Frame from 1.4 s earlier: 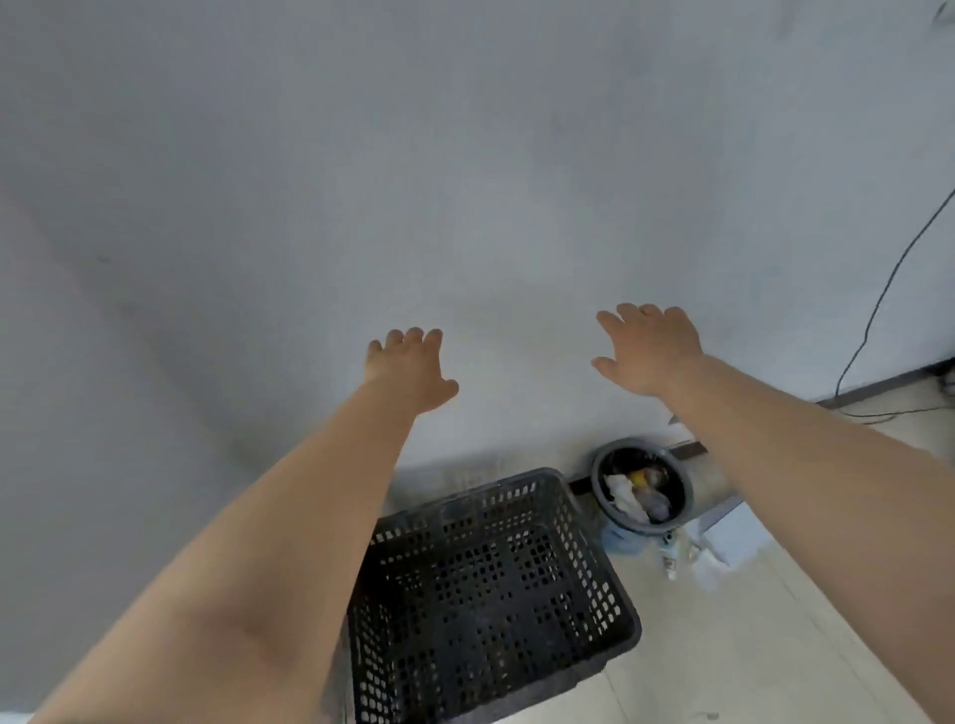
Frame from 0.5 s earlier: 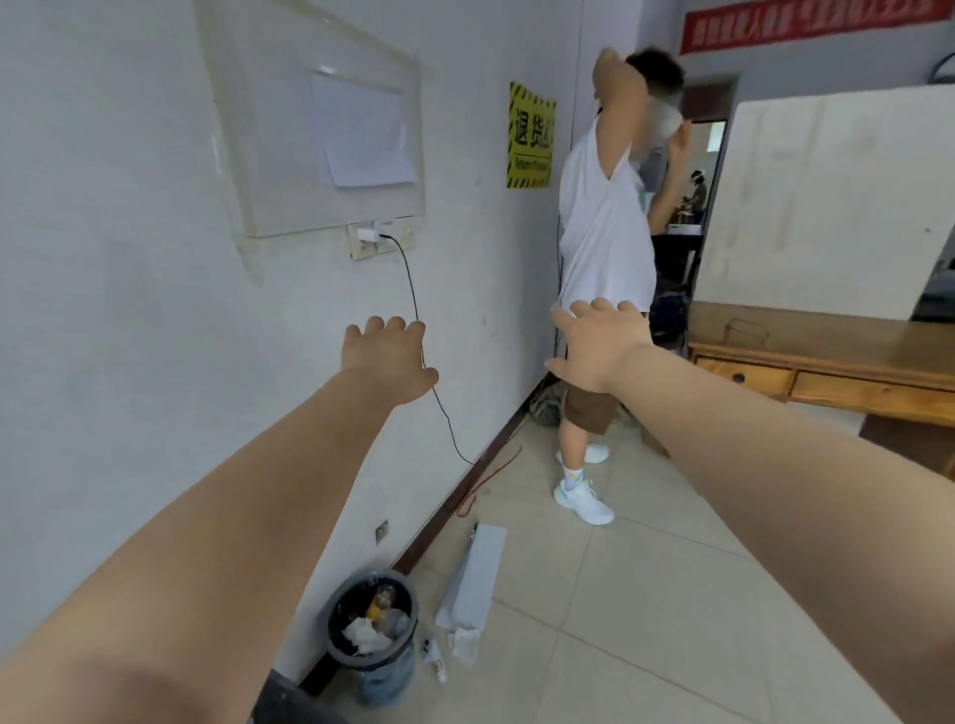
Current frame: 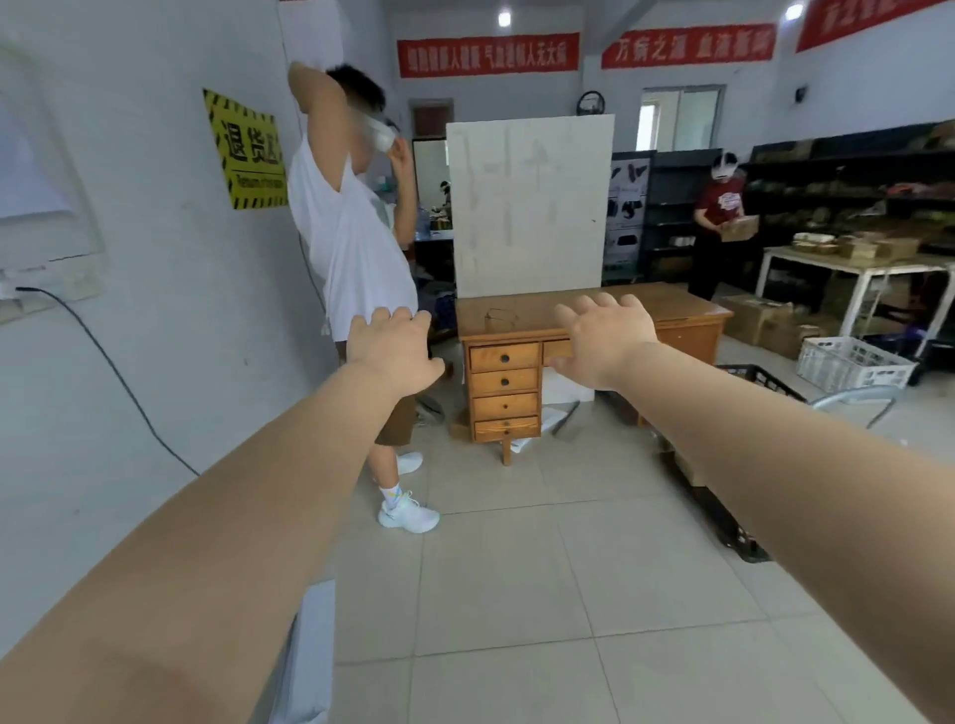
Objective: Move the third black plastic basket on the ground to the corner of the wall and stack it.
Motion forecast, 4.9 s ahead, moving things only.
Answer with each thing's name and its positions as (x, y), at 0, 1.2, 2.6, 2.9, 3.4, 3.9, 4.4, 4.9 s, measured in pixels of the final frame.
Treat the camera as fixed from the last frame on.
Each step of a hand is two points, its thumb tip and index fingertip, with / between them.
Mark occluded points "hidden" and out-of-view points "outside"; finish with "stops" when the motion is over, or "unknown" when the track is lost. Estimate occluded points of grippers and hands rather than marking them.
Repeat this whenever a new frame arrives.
left hand: (438, 353)/(422, 319) (948, 296)/(938, 262) outside outside outside (920, 220)/(903, 213) (847, 227)/(832, 221) (802, 237)/(788, 234)
right hand: (545, 353)/(558, 310) outside outside outside outside (954, 218)/(949, 209) (869, 226)/(862, 218) (813, 235)/(803, 228)

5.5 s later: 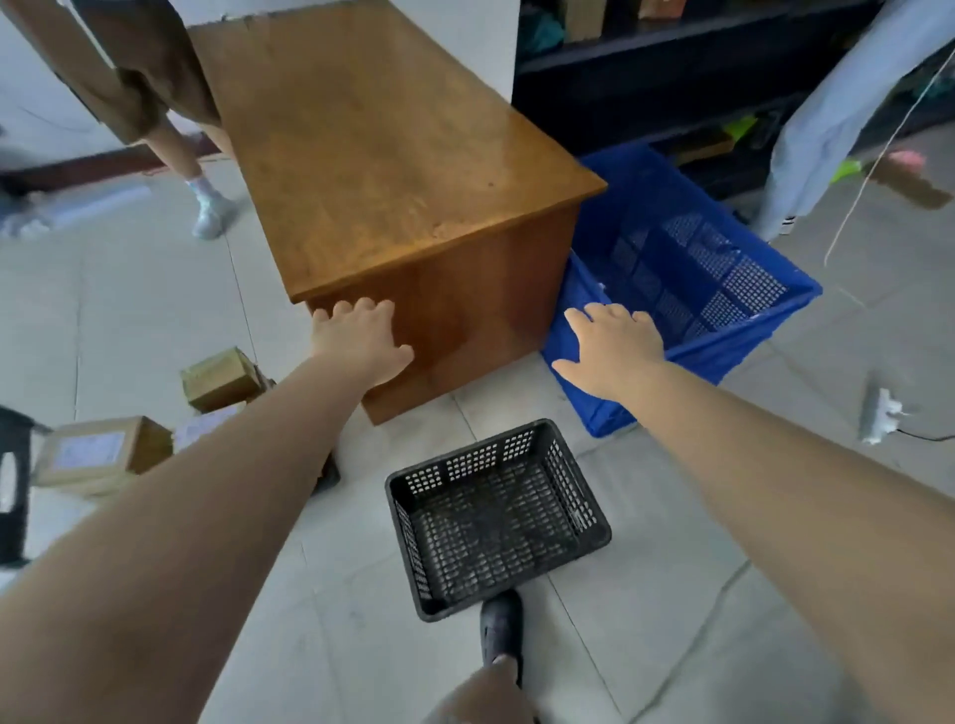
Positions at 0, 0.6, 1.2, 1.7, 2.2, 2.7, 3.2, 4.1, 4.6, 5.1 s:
black plastic basket: (497, 517) (497, 517) (496, 519) (493, 517) (480, 518) (405, 589) outside outside outside outside
left hand: (413, 340)/(389, 303) (412, 496)/(390, 482) (402, 538)/(396, 539) (399, 528)/(410, 534) (357, 553)/(372, 558) outside outside unknown
right hand: (553, 354)/(573, 305) (548, 467)/(556, 443) (560, 473)/(572, 455) (562, 457)/(565, 471) (563, 423)/(571, 441) (494, 413)/(497, 426) (227, 534)/(261, 562) outside outside outside

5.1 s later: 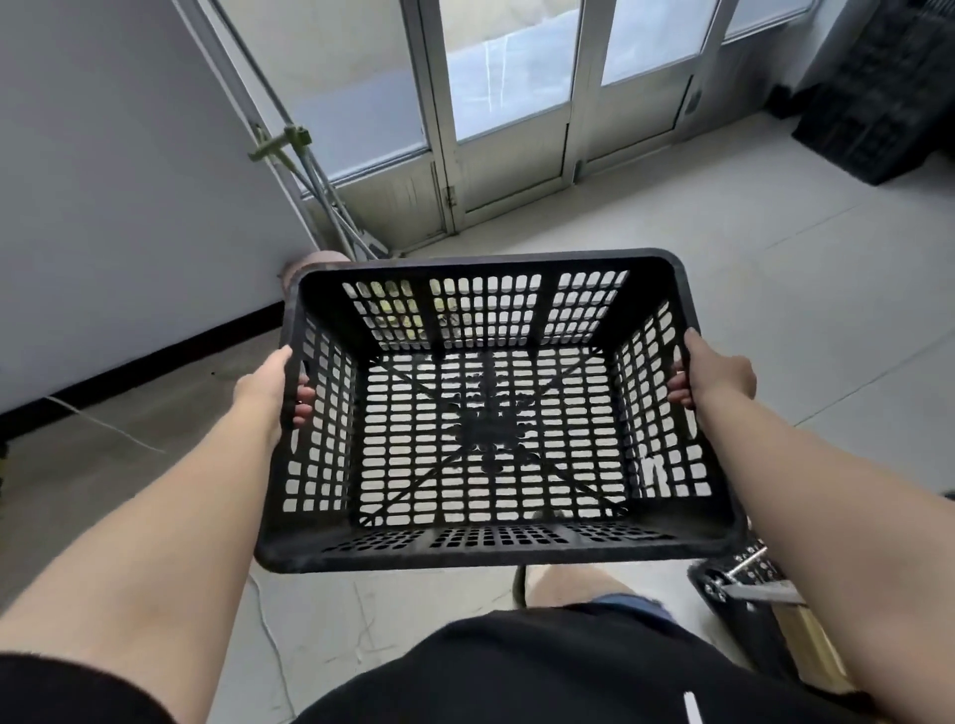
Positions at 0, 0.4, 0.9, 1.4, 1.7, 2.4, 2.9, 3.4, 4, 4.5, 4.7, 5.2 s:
black plastic basket: (492, 415) (525, 229) (558, 66) outside outside outside outside outside outside outside outside outside
left hand: (290, 342)/(308, 376) (359, 195)/(371, 220) (446, 80)/(449, 98) (539, 10)/(539, 29) outside/(587, 1) outside outside outside outside outside outside outside
right hand: (687, 331)/(674, 369) (688, 204)/(673, 236) (712, 125)/(693, 151) (783, 62)/(760, 85) (832, 22)/(809, 45) outside outside outside outside outside outside outside

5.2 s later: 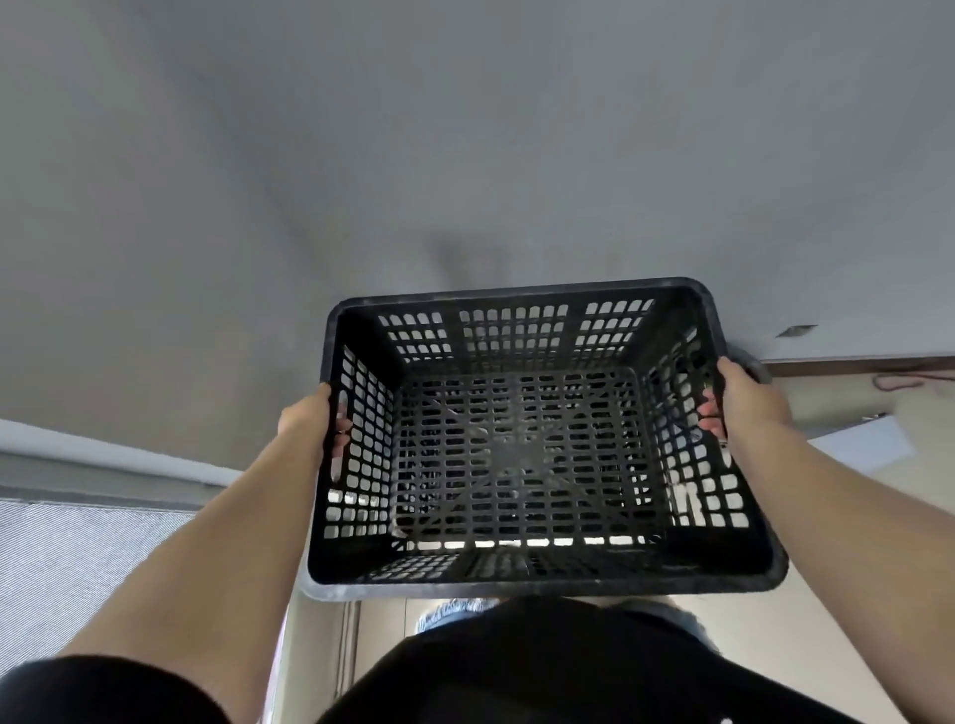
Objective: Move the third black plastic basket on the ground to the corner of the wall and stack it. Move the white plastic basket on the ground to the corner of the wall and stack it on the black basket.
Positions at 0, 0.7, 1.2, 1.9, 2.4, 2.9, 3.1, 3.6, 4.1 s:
black plastic basket: (527, 443) (532, 368) (534, 371) (548, 380) (653, 298) (653, 298) (653, 298) hidden hidden
left hand: (326, 384)/(344, 405) (348, 367)/(365, 387) (348, 364)/(368, 385) (369, 376)/(355, 390) (471, 213)/(440, 178) outside outside unknown
right hand: (723, 359)/(706, 397) (700, 332)/(686, 363) (701, 335)/(689, 365) (699, 331)/(692, 371) (691, 220)/(723, 180) outside outside unknown

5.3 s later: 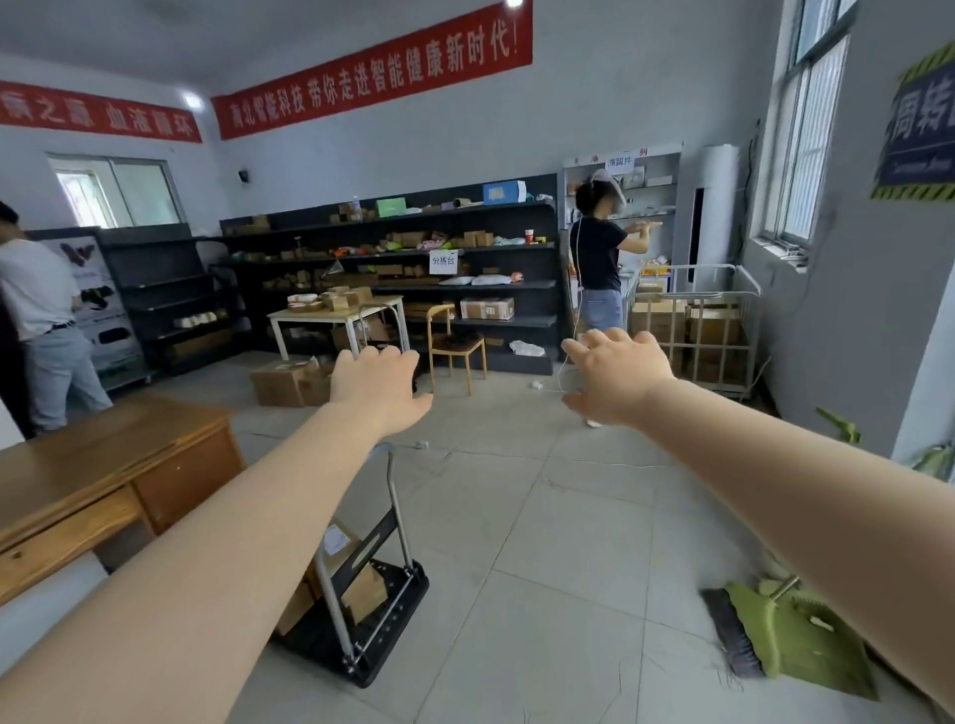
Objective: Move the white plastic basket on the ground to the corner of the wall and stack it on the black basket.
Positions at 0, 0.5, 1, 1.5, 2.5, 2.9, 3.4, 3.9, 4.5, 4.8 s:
left hand: (432, 389)/(412, 360) (463, 327)/(446, 310) (435, 302)/(422, 290) (406, 279)/(392, 269) (353, 277)/(341, 270) (325, 283)/(315, 280) (302, 290)/(293, 286) (301, 294)/(296, 290) (318, 301)/(316, 298) (328, 310)/(328, 308)
right hand: (557, 387)/(563, 338) (543, 315)/(541, 285) (492, 293)/(488, 273) (438, 276)/(434, 261) (380, 275)/(376, 267) (351, 280)/(348, 274) (332, 286)/(330, 279) (329, 295)/(331, 288) (346, 304)/(352, 300) (355, 315)/(361, 311)

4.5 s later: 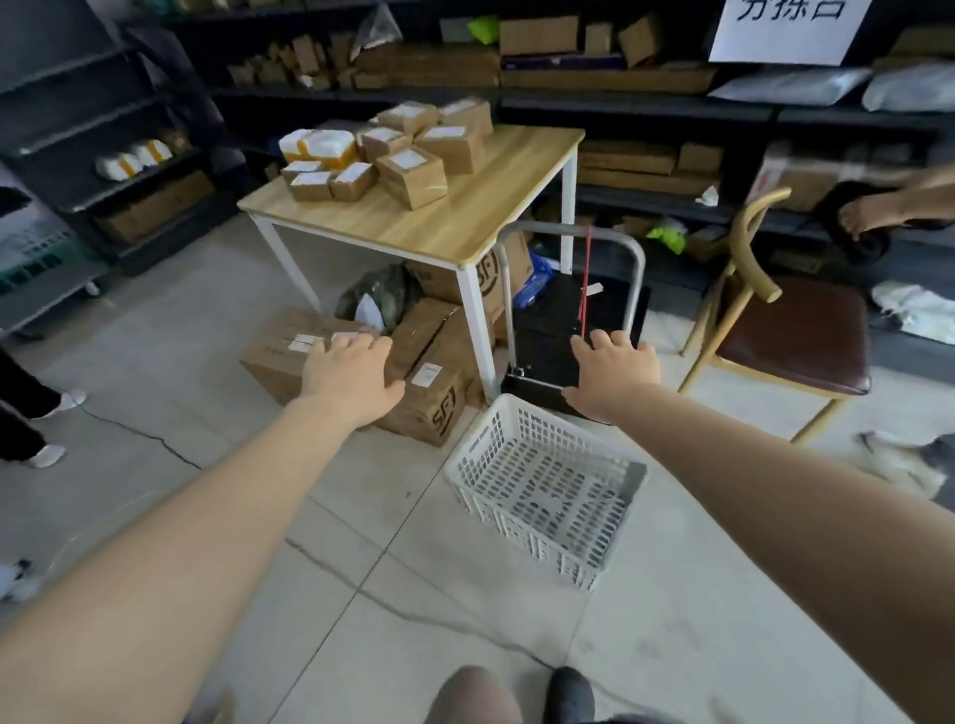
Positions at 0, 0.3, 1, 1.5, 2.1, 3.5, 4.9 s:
white plastic basket: (545, 490) (545, 490) (545, 490) (545, 493) (522, 482) outside hidden
left hand: (403, 373)/(386, 333) (440, 346)/(431, 319) (478, 405)/(479, 393) (487, 438)/(483, 425) (475, 402)/(472, 415) (941, 449)/(904, 471) unknown
right hand: (560, 383)/(574, 332) (573, 385)/(589, 346) (593, 476)/(616, 473) (615, 512)/(636, 521) (632, 508)/(608, 516) outside unknown

